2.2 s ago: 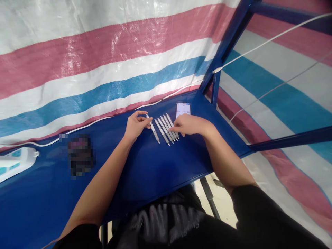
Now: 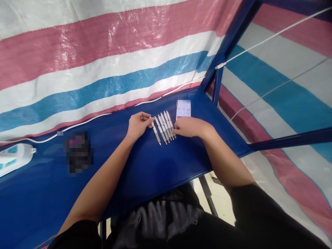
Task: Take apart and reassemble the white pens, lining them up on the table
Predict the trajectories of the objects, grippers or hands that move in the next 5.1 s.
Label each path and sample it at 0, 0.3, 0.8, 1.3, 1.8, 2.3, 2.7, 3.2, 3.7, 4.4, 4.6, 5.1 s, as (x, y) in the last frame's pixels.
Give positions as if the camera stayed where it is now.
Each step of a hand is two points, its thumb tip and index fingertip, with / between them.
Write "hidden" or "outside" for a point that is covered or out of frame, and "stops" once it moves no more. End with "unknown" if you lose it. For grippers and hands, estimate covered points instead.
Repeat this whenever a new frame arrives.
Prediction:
white pen with grey grip: (171, 124) (171, 125) (168, 125) (162, 123) (154, 111) (156, 105) (158, 111) (162, 114) (160, 112) (161, 109) (160, 107) (158, 108)
white pen with grey grip: (169, 125) (169, 125) (165, 126) (161, 127) (161, 131) stops
white pen with grey grip: (167, 126) (167, 126) (163, 127) (160, 132) (157, 133) stops
white pen with grey grip: (164, 128) (164, 128) (161, 130) (159, 133) (154, 136) stops
white pen with grey grip: (161, 129) (161, 129) (158, 132) (158, 134) (151, 137) stops
white pen with grey grip: (156, 131) (155, 132) (155, 132) (156, 132) (148, 138) stops
left hand: (155, 118)/(151, 117) (155, 118)/(151, 117) (158, 120)/(156, 117) (160, 126)/(160, 114) (158, 129)/(157, 125) (153, 117)/(150, 113) (151, 116)/(152, 115) (152, 117)/(156, 120) (149, 114)/(151, 118) stops
right hand: (174, 130)/(181, 136) (174, 131)/(179, 135) (172, 131)/(174, 133) (166, 131)/(168, 134) (160, 117)/(168, 117) (168, 97)/(176, 104) (166, 97)/(174, 110) (162, 102)/(176, 116) (163, 109)/(172, 114) (168, 102)/(170, 102) (170, 98)/(172, 96) (179, 90)/(183, 88)

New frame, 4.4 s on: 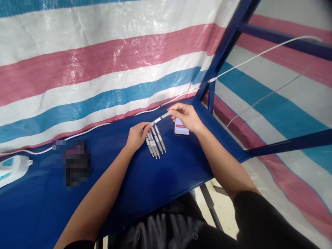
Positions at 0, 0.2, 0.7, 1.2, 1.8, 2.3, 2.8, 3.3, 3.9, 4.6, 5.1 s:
white pen with grey grip: (160, 118) (160, 117) (158, 117) (162, 119) (161, 122) (160, 122) (162, 134) (166, 133) (167, 132) stops
white pen with grey grip: (149, 145) (149, 145) (149, 145) (149, 145) (149, 145) (149, 145) (149, 145) (149, 145) (149, 145) (153, 151) (152, 151)
left hand: (151, 124)/(152, 127) (150, 123)/(152, 126) (149, 124)/(151, 125) (150, 124)/(152, 125) (151, 124)/(152, 126) (150, 123)/(151, 125) (157, 124)/(149, 119) (154, 125)/(153, 122) (159, 131)/(159, 125) stops
right hand: (167, 112)/(169, 112) (169, 109)/(171, 107) (177, 101)/(180, 99) (167, 108)/(174, 120) (164, 113)/(171, 125) (161, 122)/(168, 127) (157, 134)/(154, 120) (162, 131)/(155, 120) (163, 129)/(157, 118) (164, 128)/(159, 113) (164, 129)/(160, 117)

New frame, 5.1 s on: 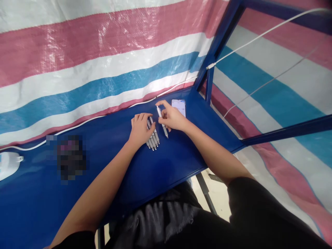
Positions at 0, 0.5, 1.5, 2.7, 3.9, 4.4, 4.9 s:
white pen with grey grip: (162, 122) (163, 124) (164, 126) (161, 123) (166, 129) stops
white pen with grey grip: (154, 130) (151, 125) (137, 125) (142, 124) (141, 124) (142, 122) (140, 119)
white pen with grey grip: (147, 143) (143, 135) stops
left hand: (153, 123)/(153, 116) (150, 116)/(144, 109) (139, 108)/(136, 106) (138, 108)/(136, 108) (139, 109)/(137, 108) (136, 107)/(133, 110) (135, 106)/(131, 113)
right hand: (160, 120)/(155, 107) (160, 121)/(155, 110) (160, 123)/(155, 113) (159, 122)/(152, 107) (160, 123)/(158, 118) unknown

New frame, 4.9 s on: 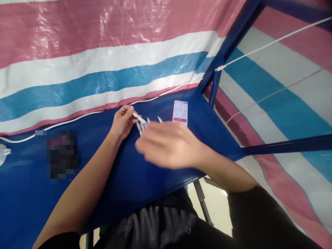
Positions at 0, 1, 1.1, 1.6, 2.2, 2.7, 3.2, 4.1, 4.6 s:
white pen with grey grip: (141, 119) (147, 121) (148, 118) (149, 117) (148, 116) (148, 114) (149, 112) (151, 109) (154, 111)
left hand: (136, 105)/(132, 111) (140, 108)/(136, 109) (140, 109)/(140, 107) (143, 107)/(142, 107) (138, 101)/(138, 110) (134, 102)/(135, 110) (138, 107)/(136, 112) (145, 113)/(144, 116) (146, 115)/(145, 117)
right hand: (149, 132)/(147, 135) (146, 127)/(157, 135) (147, 124)/(161, 134) (155, 119)/(170, 130) (155, 116)/(162, 125) (156, 114)/(161, 119) (158, 111)/(164, 112) (175, 96)/(180, 90) (167, 102)/(171, 101)

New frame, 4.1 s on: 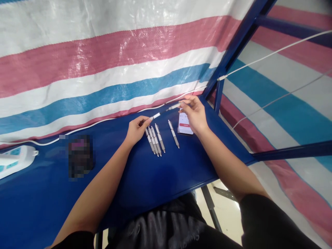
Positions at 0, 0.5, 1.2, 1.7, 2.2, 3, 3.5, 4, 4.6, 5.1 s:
white pen with grey grip: (158, 116) (161, 117) (160, 120) (161, 120) (158, 122) (162, 129) (169, 128) (167, 130) (165, 133) (170, 129)
left hand: (152, 119)/(151, 122) (153, 121)/(152, 122) (153, 120)/(152, 122) (153, 121)/(152, 121) (151, 119)/(149, 125) (161, 124)/(156, 115) (156, 123)/(157, 122) (157, 126)/(158, 124) stops
right hand: (179, 103)/(184, 98) (172, 109)/(175, 107) (166, 116)/(171, 121) (163, 120)/(169, 125) (163, 119)/(173, 127) (157, 133)/(159, 122) (164, 127)/(159, 113) (162, 128)/(156, 116) (160, 130)/(152, 118) (163, 126)/(159, 113)

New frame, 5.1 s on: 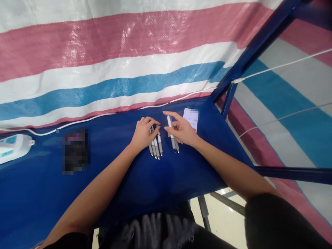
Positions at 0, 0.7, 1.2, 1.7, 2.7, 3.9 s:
white pen with grey grip: (160, 142) (160, 142) (160, 142) (160, 142) (160, 142) (159, 129)
left hand: (158, 126)/(160, 125) (157, 126)/(161, 125) (159, 128)/(160, 125) (160, 127)/(160, 124) (160, 128)/(160, 123) (156, 118)/(150, 115)
right hand: (164, 128)/(161, 112) (161, 131)/(159, 117) (162, 130)/(160, 117) (161, 129)/(162, 114) (163, 129)/(161, 114) (157, 135)/(163, 136)

